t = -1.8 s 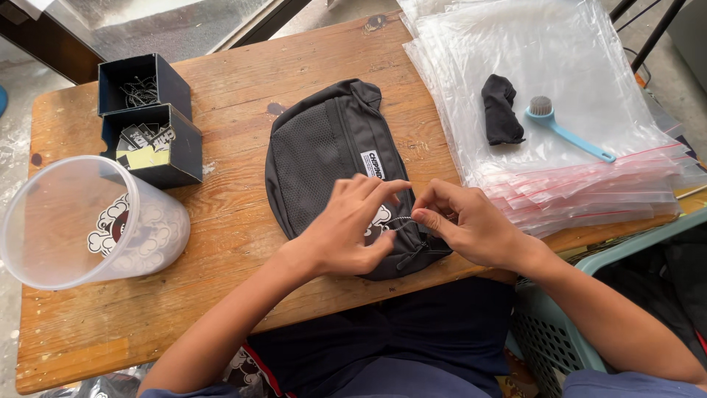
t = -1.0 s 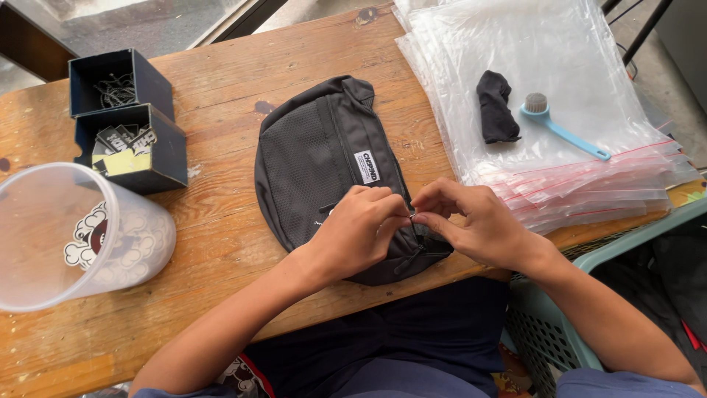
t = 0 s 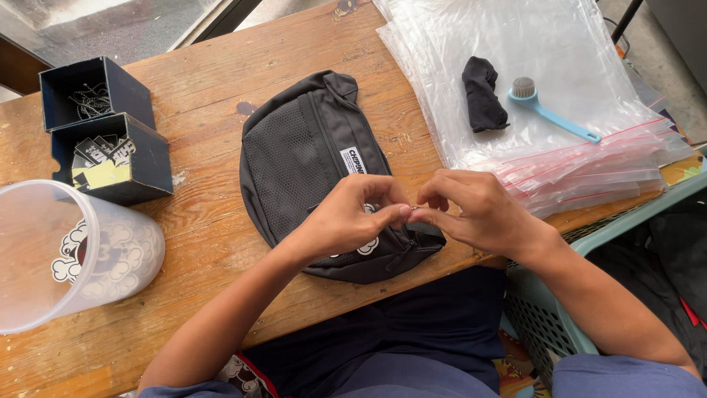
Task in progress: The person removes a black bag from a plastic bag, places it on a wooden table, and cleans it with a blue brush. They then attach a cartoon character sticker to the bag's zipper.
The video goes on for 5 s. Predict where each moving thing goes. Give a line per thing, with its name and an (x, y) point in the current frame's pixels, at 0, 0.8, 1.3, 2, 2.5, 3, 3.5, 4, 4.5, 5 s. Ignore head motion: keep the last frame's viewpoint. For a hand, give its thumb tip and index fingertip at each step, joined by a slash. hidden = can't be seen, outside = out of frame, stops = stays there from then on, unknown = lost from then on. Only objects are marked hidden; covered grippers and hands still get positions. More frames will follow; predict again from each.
cartoon character tag: (366, 234) (337, 219) (335, 219) (335, 217) (335, 219) (335, 219) (334, 217) (331, 217) (357, 236) (359, 235)
silver ball chain: (413, 208) (389, 214) (414, 221) (415, 219) (396, 220) (395, 219) (419, 229) (416, 221) (394, 226) (389, 224)
left hand: (410, 210)/(410, 216) (406, 213)/(412, 213) (406, 220)/(410, 223) (406, 222)/(410, 226) (416, 225)/(416, 223) (414, 222)/(415, 223) (411, 224)/(410, 222) (411, 221)/(402, 224) (350, 230)/(362, 215) (351, 224)/(355, 222)
right hand: (413, 212)/(420, 202) (427, 217)/(426, 214) (436, 212)/(421, 209) (430, 216)/(418, 212) (419, 214)/(419, 207) (421, 228)/(424, 229) (433, 226)/(439, 237) (426, 201)/(427, 215) (410, 191)/(409, 200) (388, 199)/(383, 198)

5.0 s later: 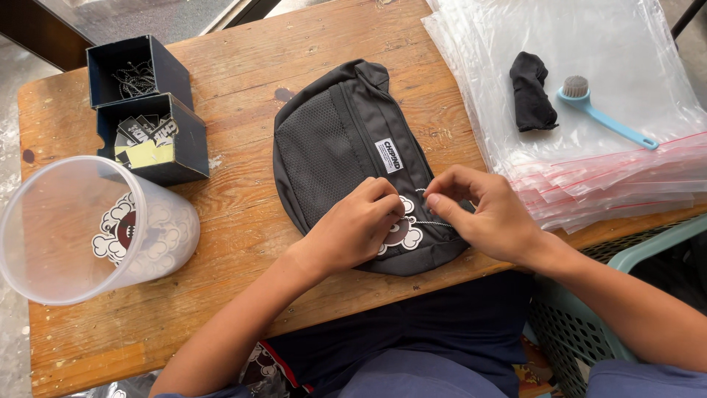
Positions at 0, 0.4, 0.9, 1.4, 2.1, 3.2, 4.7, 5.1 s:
silver ball chain: (431, 221) (425, 221) (430, 220) (426, 203) (431, 214) (421, 205) (422, 211) (422, 212)
left hand: (389, 218)/(395, 217) (395, 218)/(401, 212) (416, 225)/(422, 229) (418, 200)/(421, 198) (415, 210)/(427, 203) (419, 196)/(419, 198) (415, 197)/(422, 204) (417, 204)/(430, 204)
right hand: (432, 195)/(426, 194) (408, 232)/(413, 208) (406, 231)/(414, 204) (424, 217)/(420, 190) (432, 186)/(430, 182) (425, 193)/(421, 190) (428, 205)/(434, 204) (431, 198)/(424, 204)

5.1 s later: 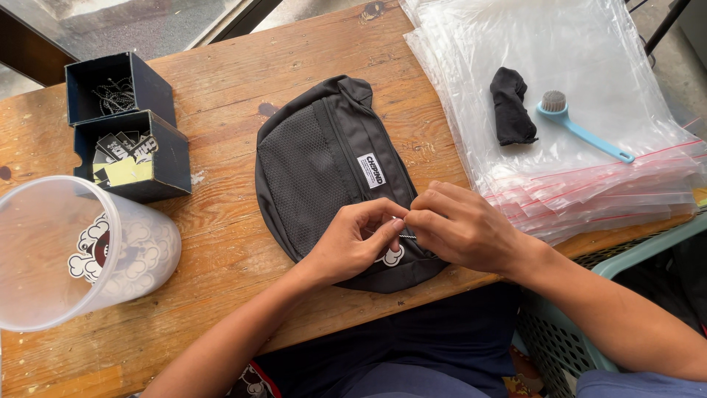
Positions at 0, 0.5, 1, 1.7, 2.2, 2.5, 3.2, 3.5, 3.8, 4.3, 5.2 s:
left hand: (401, 222)/(414, 221) (396, 213)/(399, 222) (398, 216)/(399, 221) (403, 221)/(402, 223) (399, 217)/(402, 224) (398, 218)/(400, 228) (402, 227)/(401, 232) (396, 222)/(398, 229) (395, 221)/(397, 229) (400, 221)/(398, 230) (398, 212)/(401, 218)

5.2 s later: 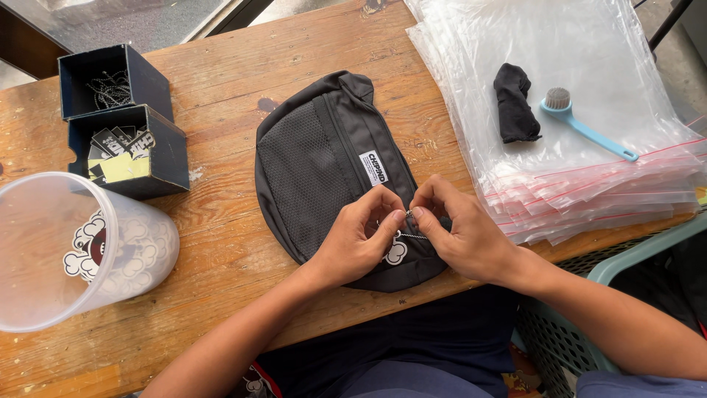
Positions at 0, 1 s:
right hand: (417, 207)/(413, 209) (421, 227)/(420, 227)

